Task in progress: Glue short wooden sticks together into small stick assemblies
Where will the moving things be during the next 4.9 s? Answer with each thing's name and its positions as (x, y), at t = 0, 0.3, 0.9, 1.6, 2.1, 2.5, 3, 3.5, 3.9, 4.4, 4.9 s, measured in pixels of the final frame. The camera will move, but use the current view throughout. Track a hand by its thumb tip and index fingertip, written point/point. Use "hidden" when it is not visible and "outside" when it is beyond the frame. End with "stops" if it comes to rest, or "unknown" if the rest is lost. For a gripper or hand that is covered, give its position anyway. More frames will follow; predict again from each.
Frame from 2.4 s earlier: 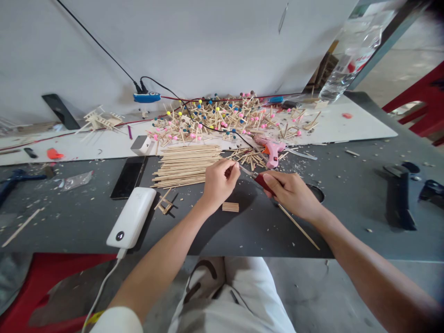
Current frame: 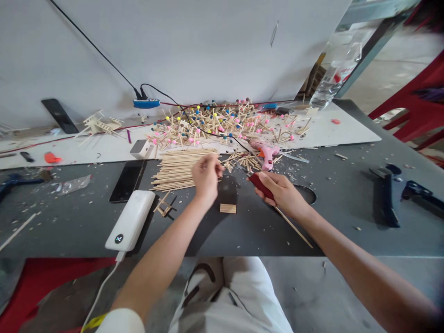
red-handled knife: (259, 183) (280, 164) (325, 168) (326, 177) stops
left hand: (217, 153)/(218, 164) (224, 158)/(223, 163) (221, 164)/(223, 165) (230, 185)/(231, 185) (229, 213)/(228, 207) (231, 212)/(229, 208) (217, 212)/(219, 205) stops
right hand: (259, 172)/(253, 185) (274, 168)/(276, 159) (319, 173)/(322, 167) (264, 158)/(264, 159) (271, 154)/(270, 155) (267, 157)/(266, 160) (236, 214)/(234, 206) (235, 211)/(236, 210) stops

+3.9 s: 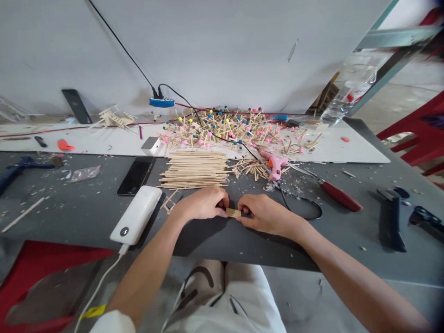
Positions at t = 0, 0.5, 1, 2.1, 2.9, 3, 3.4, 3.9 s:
small panel of glued sticks: (233, 213) (234, 213) (234, 213) (230, 209) (232, 209) (232, 209) (236, 200) (238, 193)
left hand: (224, 215)/(226, 210) (224, 214)/(226, 210) (226, 214)/(226, 209) (232, 198)/(230, 202) (230, 200)/(234, 202) (232, 214)/(234, 207) (234, 198)/(234, 202) (243, 193)/(232, 204)
right hand: (240, 216)/(242, 215) (239, 216)/(241, 215) (241, 216)/(241, 215) (241, 204)/(243, 209) (242, 195)/(239, 198) (240, 202)/(240, 203) (239, 201)/(240, 201) (241, 192)/(242, 199)

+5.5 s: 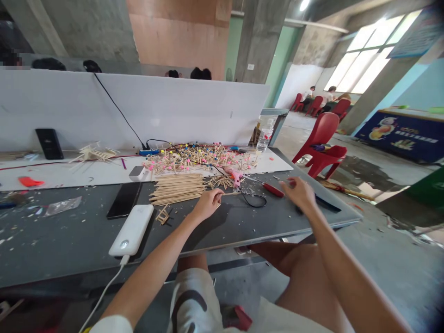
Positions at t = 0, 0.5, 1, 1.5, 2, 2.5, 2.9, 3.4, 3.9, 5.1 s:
long wooden stick: (230, 193) (229, 190) (223, 187) (230, 187) (218, 193) (228, 187) stops
dark blue cutting pliers: (319, 201) (287, 200) (258, 200) (230, 200) (224, 201) (224, 192) (219, 188) stops
left hand: (221, 195)/(224, 197) (221, 192)/(219, 194) (221, 189)/(221, 192) (226, 193)/(226, 192) (213, 198)/(214, 196) (220, 193)/(223, 199) (215, 191)/(219, 195) (215, 191)/(219, 192) (218, 193)/(221, 196) (218, 193)/(219, 197)

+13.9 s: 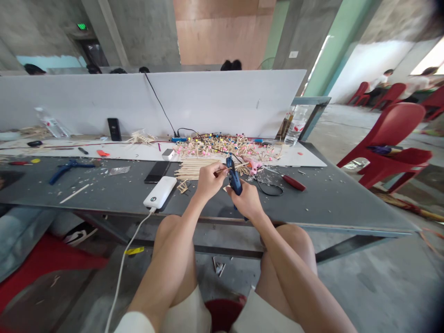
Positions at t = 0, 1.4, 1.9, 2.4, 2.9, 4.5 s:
long wooden stick: (226, 166) (223, 170) (222, 174) hidden hidden (218, 189)
dark blue cutting pliers: (234, 179) (232, 183) (230, 188) (237, 185) (311, 185) (326, 193)
left hand: (229, 169)/(227, 174) (225, 172)/(221, 180) (221, 176)/(220, 184) (214, 187)/(217, 189) (216, 190)/(220, 188) unknown
right hand: (229, 188)/(231, 189) (227, 190)/(229, 192) (225, 196)/(228, 200) (230, 190)/(234, 196) (303, 186)/(316, 189) (269, 171)/(266, 169)

